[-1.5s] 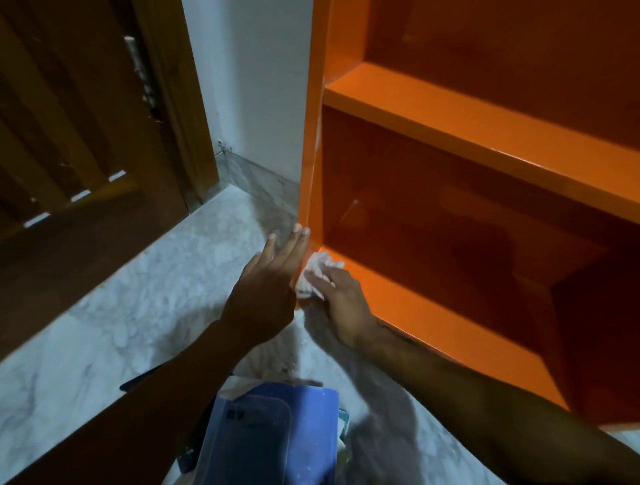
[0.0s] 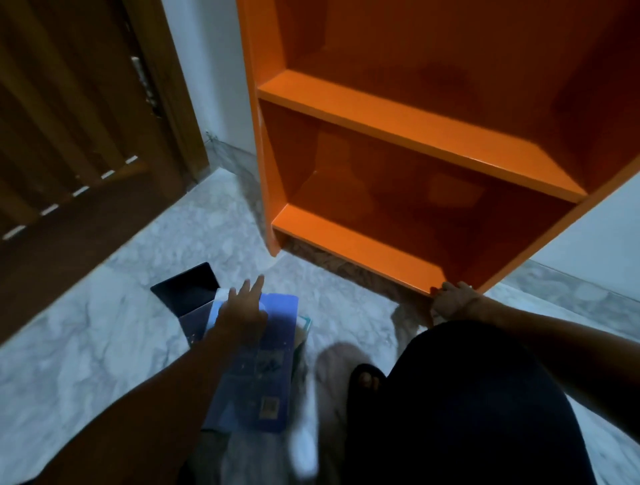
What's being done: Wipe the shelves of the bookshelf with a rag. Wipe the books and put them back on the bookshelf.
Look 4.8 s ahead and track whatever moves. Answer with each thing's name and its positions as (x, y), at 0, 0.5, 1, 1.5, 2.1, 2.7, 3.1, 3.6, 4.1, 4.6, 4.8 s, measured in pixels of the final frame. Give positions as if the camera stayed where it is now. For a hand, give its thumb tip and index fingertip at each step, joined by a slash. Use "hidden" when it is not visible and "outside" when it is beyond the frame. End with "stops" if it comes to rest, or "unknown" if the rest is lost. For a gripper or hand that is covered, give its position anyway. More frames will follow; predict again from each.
white rag with pink stripes: hidden hidden (300, 261) (314, 196) (288, 124) (218, 287) (228, 275) (312, 128) (173, 231) (241, 335) (265, 302)
blue math textbook: (255, 362) (256, 354) (261, 351) (236, 289) (238, 229) (195, 195) (185, 215) (255, 236) (200, 181) (164, 180) (166, 181)
left hand: (262, 312)/(258, 278) (229, 361)/(205, 351) (227, 344)/(209, 333) (192, 262)/(195, 255) (140, 165)/(163, 162) (65, 158)/(89, 156) (54, 165)/(87, 170) (179, 167)/(204, 159) (85, 141)/(100, 146) (11, 146)/(45, 133) (24, 148)/(58, 141)

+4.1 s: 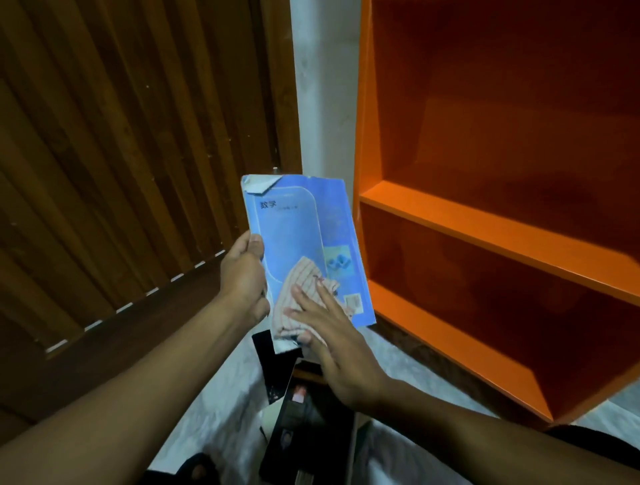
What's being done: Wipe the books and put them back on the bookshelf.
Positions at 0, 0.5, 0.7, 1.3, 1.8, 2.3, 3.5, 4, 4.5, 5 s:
white rag with pink stripes: (299, 295) (326, 387) (346, 364) (300, 411) (308, 331) (337, 300) (326, 336) (334, 251) (274, 344) (330, 339)
blue math textbook: (305, 255) (280, 255) (281, 256) (319, 321) (308, 284) (298, 298) (268, 289) (314, 351) (241, 268) (289, 269)
left hand: (258, 233)/(261, 234) (224, 234)/(238, 227) (230, 236)/(245, 233) (290, 271)/(270, 254) (313, 270)/(306, 257) (267, 251)/(280, 248) (235, 241)/(250, 232) (303, 279)/(315, 262) (212, 243)/(219, 229) (248, 233)/(261, 216)
right hand: (303, 328)/(286, 308) (322, 368)/(317, 383) (355, 320)/(343, 323) (329, 308)/(325, 302) (319, 321)/(316, 301) (341, 285)/(331, 273) (331, 310)/(326, 313) (320, 266)/(321, 237) (293, 347)/(270, 343) (321, 298)/(338, 274)

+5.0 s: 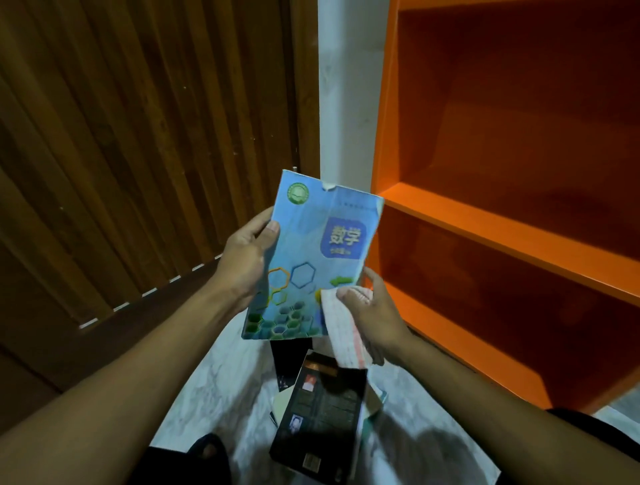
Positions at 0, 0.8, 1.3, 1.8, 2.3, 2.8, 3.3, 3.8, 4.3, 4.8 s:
white rag with pink stripes: (345, 325) (410, 251) (447, 198) (473, 178) (499, 178) (436, 223) (342, 288) (345, 287) (353, 284) (377, 289)
blue math textbook: (310, 258) (353, 188) (420, 113) (437, 113) (442, 109) (435, 127) stops
black Cyber Law book: (320, 417) (320, 417) (320, 417) (320, 417) (320, 417) (320, 417) (320, 417) (342, 384) (352, 386) (356, 359)
left hand: (276, 222)/(287, 208) (299, 228)/(307, 213) (364, 147)/(366, 145) (408, 147)/(406, 153) (408, 146)/(409, 143) (350, 202)/(347, 201) (314, 389)/(294, 387) (326, 419)/(294, 398) (321, 390)/(314, 409) (314, 355)/(312, 357)
right hand: (338, 287)/(354, 266) (405, 206)/(408, 200) (457, 167)/(461, 175) (493, 153)/(486, 153) (520, 151)/(511, 152) (448, 200)/(444, 202) (344, 268)/(342, 267) (350, 267)/(346, 264) (357, 267)/(353, 264) (382, 270)/(386, 275)

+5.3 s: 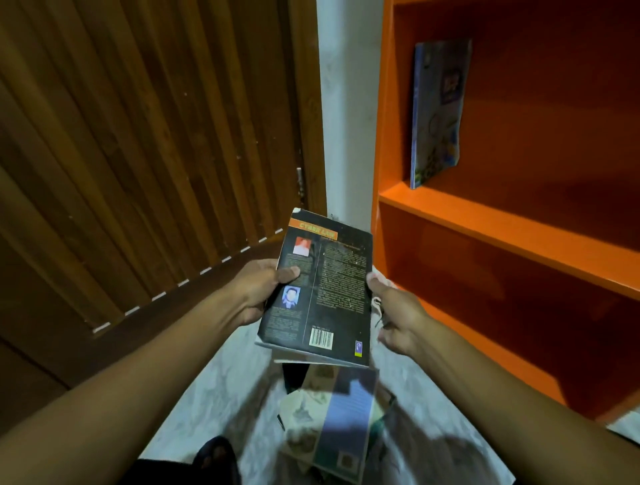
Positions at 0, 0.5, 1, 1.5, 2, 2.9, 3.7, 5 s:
white rag with pink stripes: (377, 302) (393, 271) (413, 246) (352, 265) (340, 325) (310, 310) (372, 330) (378, 239)
black Cyber Law book: (319, 287) (328, 275) (325, 284) (319, 267) (296, 270) (304, 264) (326, 272) (344, 314)
left hand: (299, 273)/(303, 274) (304, 268)/(305, 267) (298, 252)/(310, 248) (291, 238)/(305, 235) (268, 237)/(281, 245) (269, 244)/(280, 242) (284, 253)/(289, 258) (319, 255)/(328, 248)
right hand: (364, 282)/(357, 280) (371, 273)/(368, 252) (422, 229)/(415, 222) (353, 283)/(345, 261) (345, 311)/(334, 313) (312, 330)/(293, 316) (357, 283)/(349, 278) (377, 249)/(380, 223)

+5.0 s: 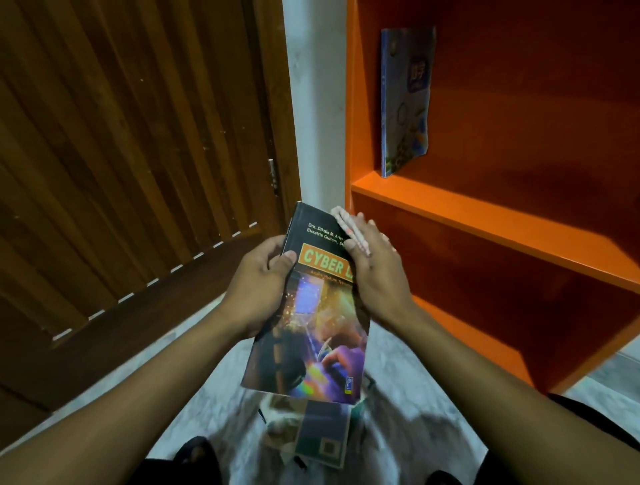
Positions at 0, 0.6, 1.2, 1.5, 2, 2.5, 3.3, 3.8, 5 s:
white rag with pink stripes: (350, 229) (301, 329) (343, 246) (301, 288) (300, 352) (354, 304) (445, 191) (493, 179) (372, 255)
black Cyber Law book: (313, 305) (254, 258) (314, 328) (284, 270) (270, 256) (315, 243) (392, 96) (440, 99) (420, 103)
left hand: (290, 247)/(300, 240) (211, 219)/(222, 215) (306, 266)/(320, 254) (257, 241)/(265, 230) (224, 223)/(234, 212) (268, 212)/(277, 190) (354, 125)/(352, 122) (404, 129)/(403, 124) (294, 273)/(292, 267)
right hand: (350, 239)/(351, 213) (303, 326)/(291, 317) (325, 261)/(328, 232) (295, 311)/(280, 283) (297, 316)/(292, 316) (348, 257)/(344, 251) (452, 161)/(448, 167) (504, 145)/(500, 158) (377, 228)/(373, 226)

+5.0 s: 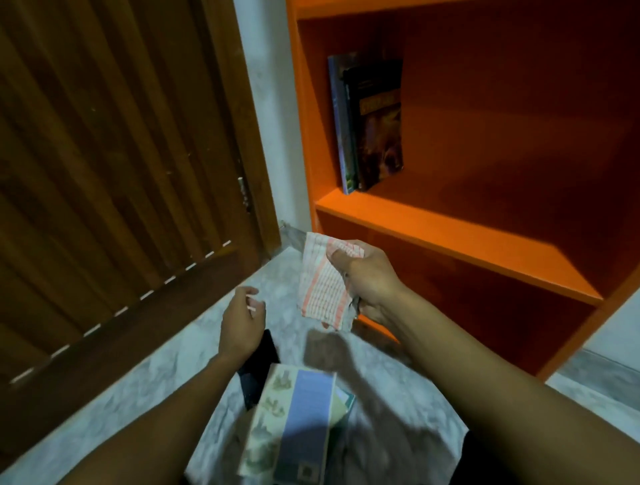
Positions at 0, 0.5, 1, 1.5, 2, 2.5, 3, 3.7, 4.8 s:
white rag with pink stripes: (328, 280) (282, 321) (286, 319) (298, 307) (344, 282) (337, 255) (262, 345) (297, 275) (304, 330)
cream illustrated book with a purple panel: (290, 424) (290, 424) (292, 424) (293, 407) (257, 306) (271, 302) (235, 271) (269, 331) (258, 277)
left hand: (259, 299)/(256, 292) (273, 430)/(251, 412) (275, 441)/(251, 425) (273, 391)/(273, 396) (227, 292)/(234, 296) (231, 280)/(247, 281) (197, 271)/(205, 268) (256, 297)/(274, 298) (214, 279)/(224, 272)
right hand: (331, 253)/(327, 251) (281, 293)/(279, 293) (286, 291)/(284, 290) (303, 286)/(299, 290) (354, 263)/(353, 266) (320, 273)/(318, 248) (268, 341)/(252, 337) (284, 288)/(283, 261) (336, 278)/(292, 291)

